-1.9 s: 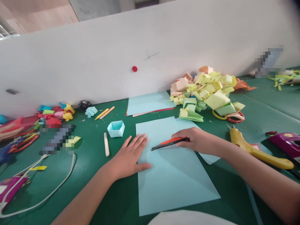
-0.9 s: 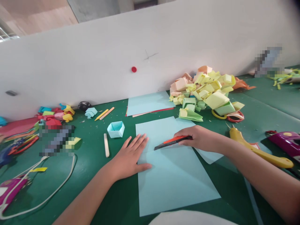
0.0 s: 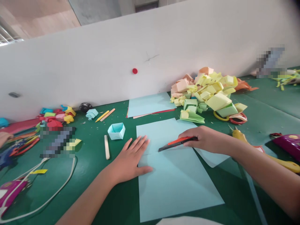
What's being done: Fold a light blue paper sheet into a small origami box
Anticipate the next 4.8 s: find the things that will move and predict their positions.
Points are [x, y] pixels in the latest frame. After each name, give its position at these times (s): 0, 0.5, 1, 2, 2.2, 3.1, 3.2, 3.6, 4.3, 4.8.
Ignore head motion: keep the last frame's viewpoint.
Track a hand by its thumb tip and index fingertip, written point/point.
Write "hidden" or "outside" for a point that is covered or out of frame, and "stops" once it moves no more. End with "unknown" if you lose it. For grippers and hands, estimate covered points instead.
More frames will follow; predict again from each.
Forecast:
orange utility knife: [179, 142] [180, 144] [181, 143] [185, 141] [186, 141] [190, 139] [191, 139] [195, 138] [198, 135] [201, 135]
left hand: [151, 169]/[150, 140] [166, 159]/[162, 135] stops
right hand: [183, 144]/[179, 143] [184, 145]/[179, 144] [185, 145]/[179, 142] [189, 143]/[184, 141] [190, 142]/[184, 140] [194, 141]/[189, 138] [195, 141]/[190, 138] [199, 139]/[194, 137] [202, 138]/[196, 136] [206, 134]/[200, 135]

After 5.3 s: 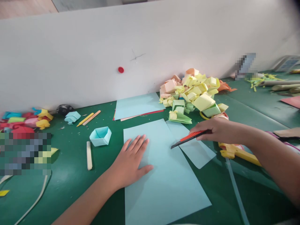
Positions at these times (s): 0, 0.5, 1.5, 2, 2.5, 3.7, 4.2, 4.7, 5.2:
orange utility knife: [191, 137] [194, 136] [200, 134] [193, 135] [183, 136] [185, 125] [186, 130] [187, 133] [184, 145]
light blue paper offcut strip: hidden hidden hidden [150, 136] [149, 140] [148, 136] [145, 137] [165, 152] [168, 143]
right hand: [196, 137]/[190, 136] [199, 136]/[192, 135] [205, 136]/[198, 133] unknown

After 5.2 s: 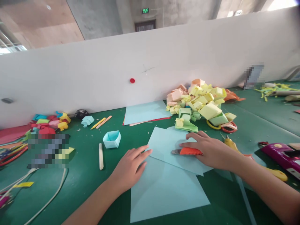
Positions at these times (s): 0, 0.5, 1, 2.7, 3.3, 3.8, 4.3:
orange utility knife: [191, 152] [196, 149] [196, 147] hidden [197, 149] stops
light blue paper offcut strip: [175, 149] [180, 145] stops
left hand: [143, 161]/[152, 151] [140, 161]/[150, 157] [42, 163]/[38, 157] [47, 170]/[40, 166] [47, 171]/[40, 168] [41, 172]/[33, 165] unknown
right hand: [200, 152]/[179, 147] [203, 149]/[186, 142] [202, 150]/[188, 142] unknown

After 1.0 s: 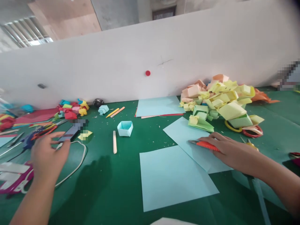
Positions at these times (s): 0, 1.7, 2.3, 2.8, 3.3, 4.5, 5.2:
left hand: [69, 139]/[65, 133] [70, 145]/[65, 142] [70, 147]/[65, 143] [66, 146]/[60, 140] unknown

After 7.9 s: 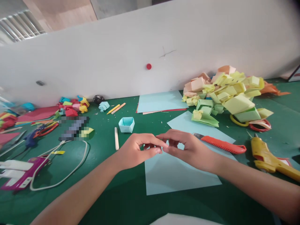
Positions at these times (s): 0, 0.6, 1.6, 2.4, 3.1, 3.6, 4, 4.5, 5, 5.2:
left hand: [158, 149]/[167, 148] [155, 149]/[165, 143] [152, 151]/[161, 146] [150, 146]/[159, 143] [149, 142]/[155, 140] [148, 139]/[153, 139] stops
right hand: [164, 148]/[157, 145] [169, 142]/[169, 147] [156, 164]/[152, 160] [179, 147]/[176, 152] unknown

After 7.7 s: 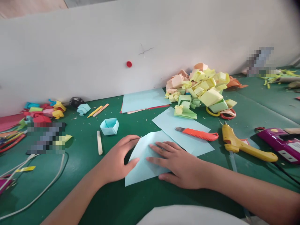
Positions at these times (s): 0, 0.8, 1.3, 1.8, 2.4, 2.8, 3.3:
left hand: [137, 156]/[143, 141] [139, 163]/[149, 148] [139, 164]/[151, 143] [140, 166]/[150, 149] [140, 165]/[149, 144] [142, 168]/[150, 147] [143, 165]/[149, 142]
right hand: [160, 179]/[148, 159] [165, 181]/[151, 168] [165, 181]/[151, 169] [165, 181]/[151, 170] [165, 182]/[150, 164] [165, 181]/[153, 167] [165, 180]/[156, 169]

